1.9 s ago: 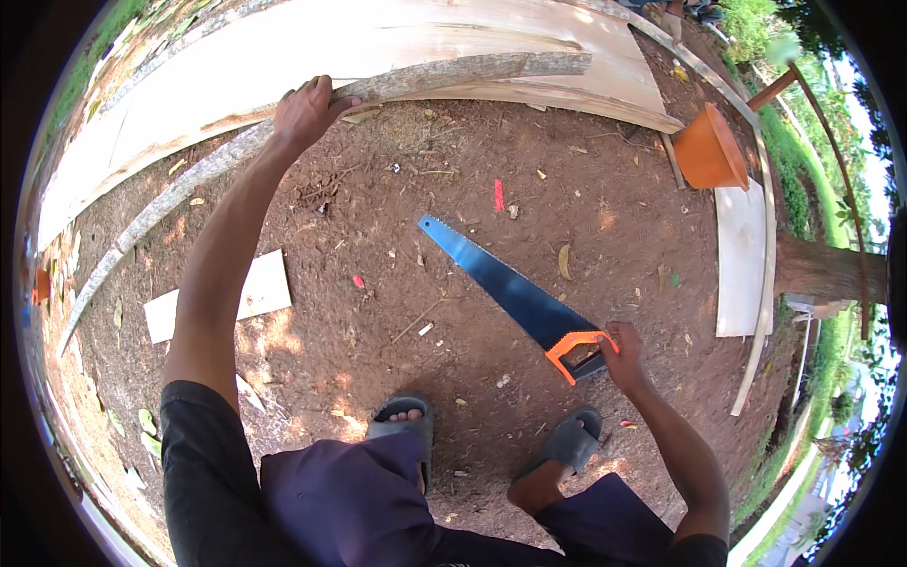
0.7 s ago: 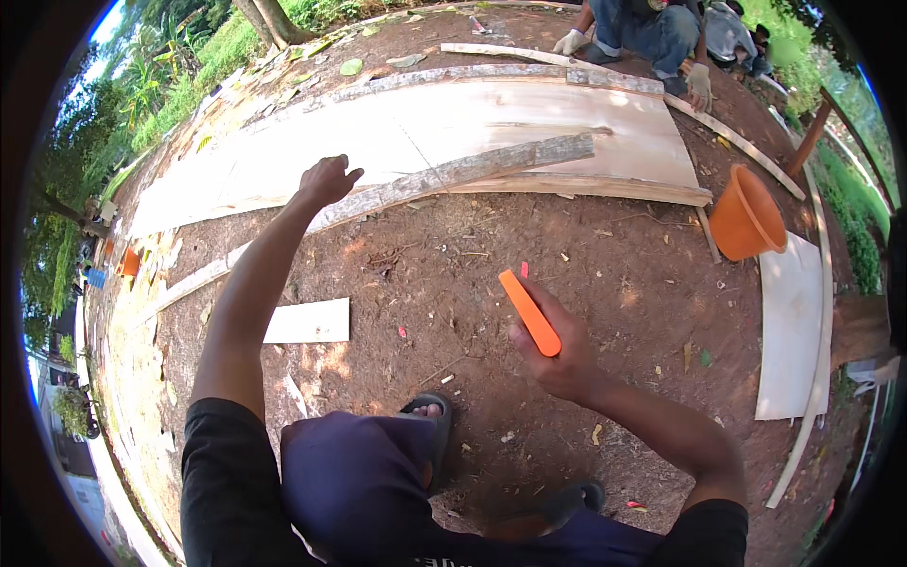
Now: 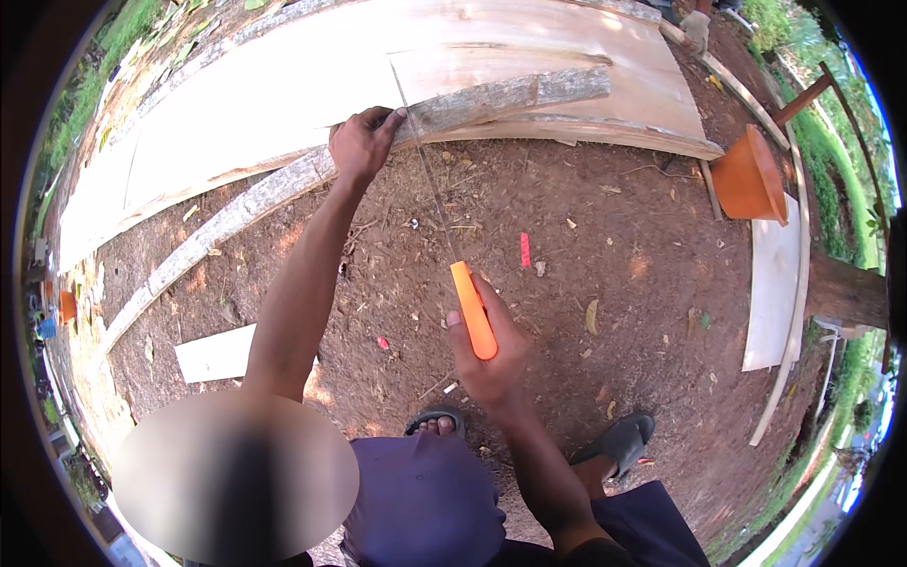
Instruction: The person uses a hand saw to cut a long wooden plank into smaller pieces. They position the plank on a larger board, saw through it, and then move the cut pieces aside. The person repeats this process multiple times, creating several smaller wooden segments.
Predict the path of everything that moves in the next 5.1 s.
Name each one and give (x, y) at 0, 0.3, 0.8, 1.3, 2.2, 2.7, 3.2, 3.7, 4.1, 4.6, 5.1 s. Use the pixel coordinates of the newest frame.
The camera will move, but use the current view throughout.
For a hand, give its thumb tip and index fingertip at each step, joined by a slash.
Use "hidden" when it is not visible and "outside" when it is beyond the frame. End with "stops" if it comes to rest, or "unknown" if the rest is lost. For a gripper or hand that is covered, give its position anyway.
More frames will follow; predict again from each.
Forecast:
hand saw with orange handle: (456, 258) (466, 262) (440, 179) (472, 269) (426, 115) (426, 147) (429, 180) (448, 190) (424, 129) (423, 134) (419, 111)
long bark-edged wooden plank: (305, 173) (296, 176) (294, 183) (303, 181) (303, 175) (290, 175) (272, 186) (277, 182) (272, 187) (284, 178) (283, 178)
left hand: (405, 109)/(391, 116) (405, 105)/(390, 116) (406, 111)/(394, 119) (386, 105)/(382, 133) (385, 95)/(377, 117) (380, 103)/(368, 114) (372, 102)/(365, 114) (405, 149)/(377, 130) (409, 141)/(379, 135) stops
right hand: (457, 315)/(476, 275) (468, 320)/(484, 277) (445, 225)/(457, 197) (478, 330)/(490, 293) (429, 156)/(435, 138) (432, 194)/(439, 177) (441, 237)/(451, 207) (457, 241)/(466, 213) (439, 181)/(443, 170) (426, 186)/(435, 168) (424, 164)/(430, 150)

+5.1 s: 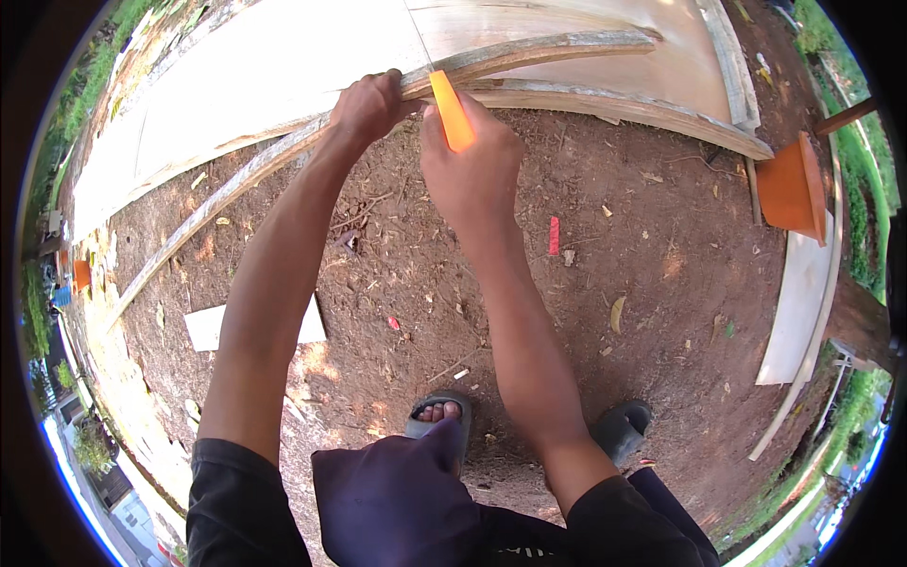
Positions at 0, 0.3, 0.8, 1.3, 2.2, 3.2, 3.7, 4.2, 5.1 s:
hand saw with orange handle: (438, 78) (481, 238) (469, 206) (448, 130) (454, 131) (439, 45) (428, 48) (435, 90) (439, 74)
right hand: (442, 139)/(450, 122) (473, 278)/(490, 239) (469, 222)/(476, 192) (447, 179)/(462, 158) (459, 183)/(468, 162) (427, 86)/(439, 88) (422, 97)/(434, 99) (437, 128)/(453, 105) (441, 111)/(451, 101)

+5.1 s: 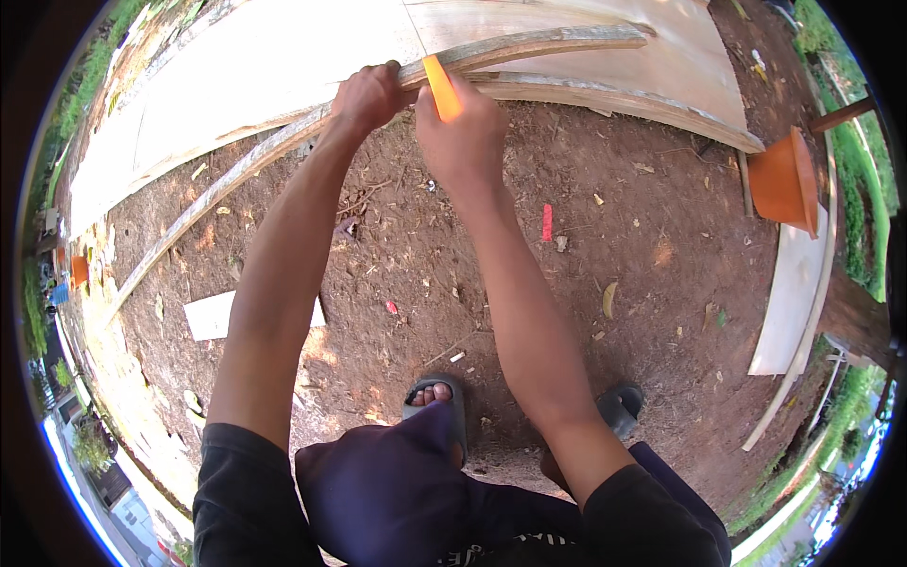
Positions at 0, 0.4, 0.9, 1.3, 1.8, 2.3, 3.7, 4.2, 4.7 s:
hand saw with orange handle: (431, 64) (429, 36) (431, 71) (430, 55) (437, 88) (446, 124) (469, 184) (482, 209) (486, 224)
right hand: (433, 99)/(442, 90) (425, 83)/(435, 79) (437, 107)/(446, 96) (432, 110)/(442, 80) (439, 133)/(449, 114) (450, 160)/(461, 139) (459, 207)/(468, 178) (475, 233)/(485, 200) (482, 255)/(493, 221)

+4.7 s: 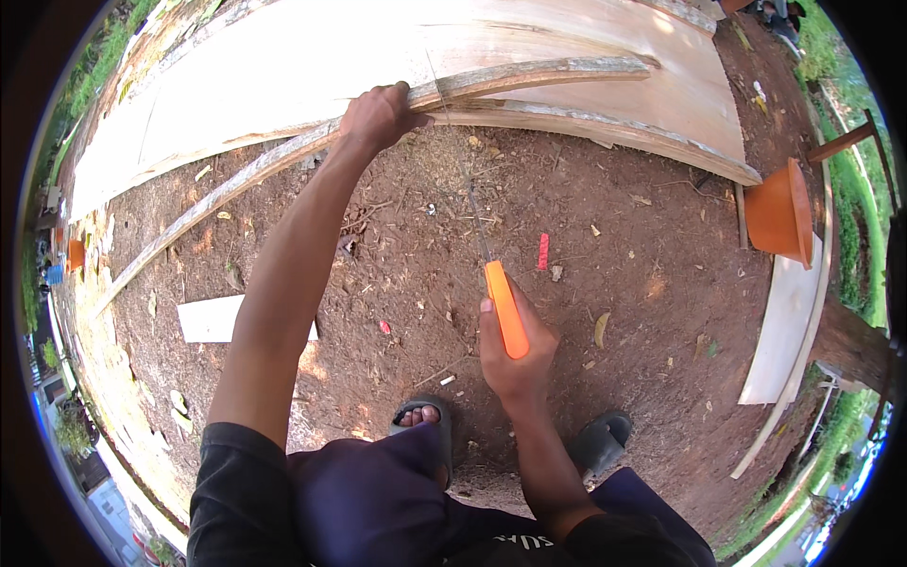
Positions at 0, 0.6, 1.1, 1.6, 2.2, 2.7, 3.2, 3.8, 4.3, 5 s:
hand saw with orange handle: (488, 247) (446, 101) (447, 100) (454, 123) (486, 264) (480, 227) (468, 171) (446, 82) (447, 123) (467, 179)
right hand: (482, 276)/(495, 245) (445, 162)/(454, 138) (445, 146)/(453, 126) (455, 172)/(464, 154) (479, 289)/(491, 255) (477, 255)/(486, 230) (467, 220)/(476, 194) (445, 131)/(452, 132) (452, 160)/(462, 150) (465, 214)/(474, 192)

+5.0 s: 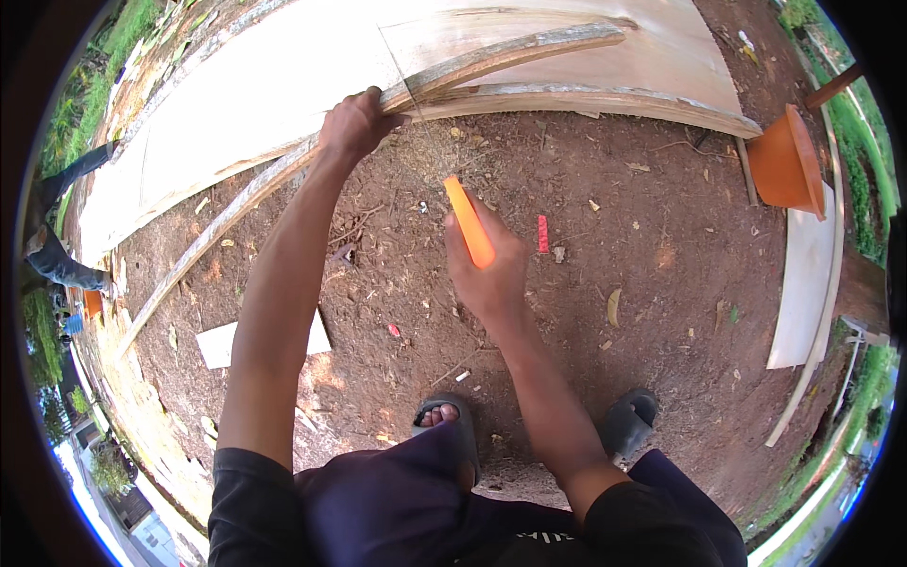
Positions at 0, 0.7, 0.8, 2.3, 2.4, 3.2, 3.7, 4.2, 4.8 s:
hand saw with orange handle: (448, 176) (472, 240) (478, 256) (439, 123) (439, 120) (644, 203) (640, 219) stops
long bark-edged wooden plank: (283, 167) (280, 174) (281, 179) (281, 168) (274, 175) (250, 192) (297, 324) (300, 318) (291, 307)
short bark-edged wood piece: hidden hidden hidden (504, 61) (504, 61) (504, 61) (482, 58) (506, 47) (327, 302)
left hand: (408, 116)/(376, 111) (403, 129)/(370, 123) (402, 129)/(369, 123) (405, 119)/(373, 113) (403, 118)/(374, 108) (375, 123)/(374, 98) (428, 313)/(436, 282) (455, 315)/(433, 272) (271, 289)/(271, 273)
right hand: (450, 212)/(457, 189) (462, 251)/(470, 218) (477, 284)/(486, 250) (446, 175)/(454, 153) (444, 158)/(455, 131) (558, 269)/(602, 240) (541, 77)/(562, 42) (555, 54)/(544, 42) (427, 279)/(419, 250)

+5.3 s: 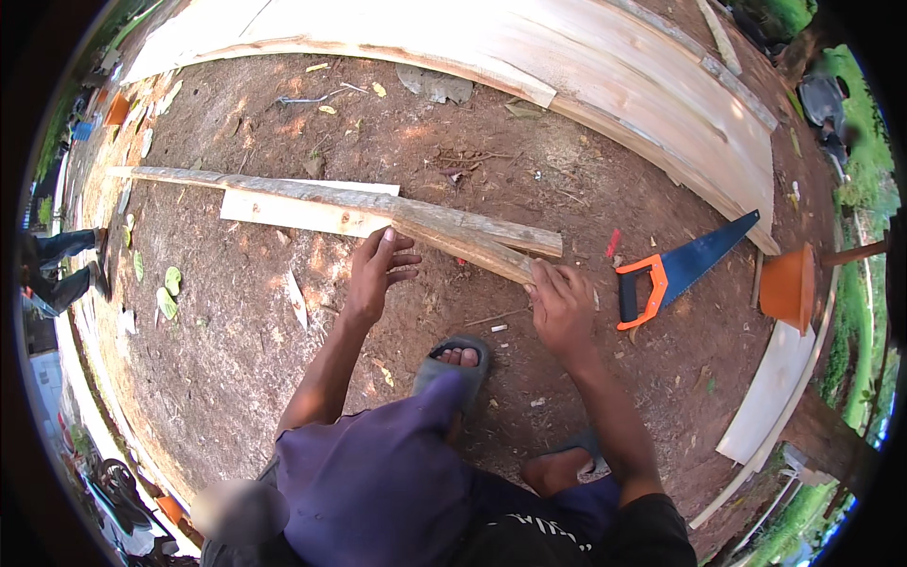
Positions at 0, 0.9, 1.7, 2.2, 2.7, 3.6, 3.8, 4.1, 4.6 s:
long bark-edged wooden plank: (326, 197) (326, 197) (326, 197) (326, 197) (326, 197) (327, 191) (329, 190) (336, 191) (360, 184)
short bark-edged wood piece: (471, 248) (458, 255) (462, 248) (464, 247) (465, 248) (455, 244) (457, 244) (457, 255) (454, 277)
left hand: (389, 231)/(398, 229) (361, 235)/(371, 229) (375, 226)/(384, 226) (384, 226)/(362, 227) (387, 228)/(367, 227) (364, 215)/(358, 202) (362, 215)/(357, 202) (362, 218)/(357, 199) (363, 199)/(350, 177)
right hand: (533, 288)/(536, 263) (542, 276)/(558, 258) (549, 274)/(559, 258) (549, 274)/(559, 257) (555, 274)/(563, 255) (557, 273)/(564, 255) (555, 273)/(563, 256) (553, 290)/(563, 269) (574, 289)/(591, 265)

